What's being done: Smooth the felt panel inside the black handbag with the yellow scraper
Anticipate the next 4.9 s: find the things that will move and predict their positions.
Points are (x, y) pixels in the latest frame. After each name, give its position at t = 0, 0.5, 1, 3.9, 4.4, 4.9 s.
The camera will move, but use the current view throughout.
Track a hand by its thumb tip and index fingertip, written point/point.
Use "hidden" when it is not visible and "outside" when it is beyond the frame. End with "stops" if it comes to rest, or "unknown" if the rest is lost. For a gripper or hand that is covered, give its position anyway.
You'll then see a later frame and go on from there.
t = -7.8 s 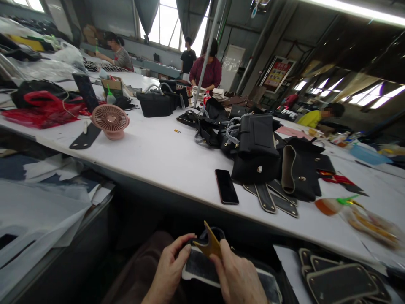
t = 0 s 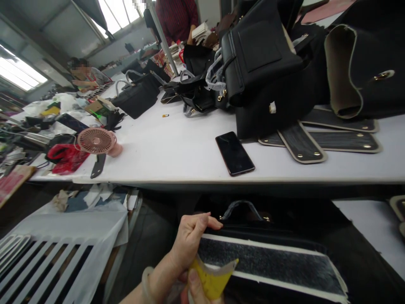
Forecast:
yellow scraper: hidden hidden (273, 299) (262, 149) stops
black handbag: (263, 266) (260, 254) (260, 254) (260, 240) (250, 245) (241, 251)
left hand: (205, 214)/(219, 230) (227, 225)/(224, 204) (169, 212)/(186, 198) unknown

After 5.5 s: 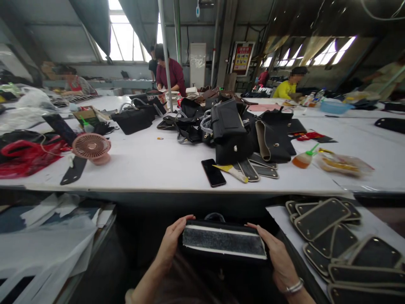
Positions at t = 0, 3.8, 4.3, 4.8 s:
black handbag: (223, 247) (222, 231) stops
black studded base panel: hidden (249, 266) (228, 260) (224, 239)
right hand: (259, 227)/(250, 225) (332, 276)/(309, 279) (276, 249)/(270, 260) (260, 230)/(267, 252)

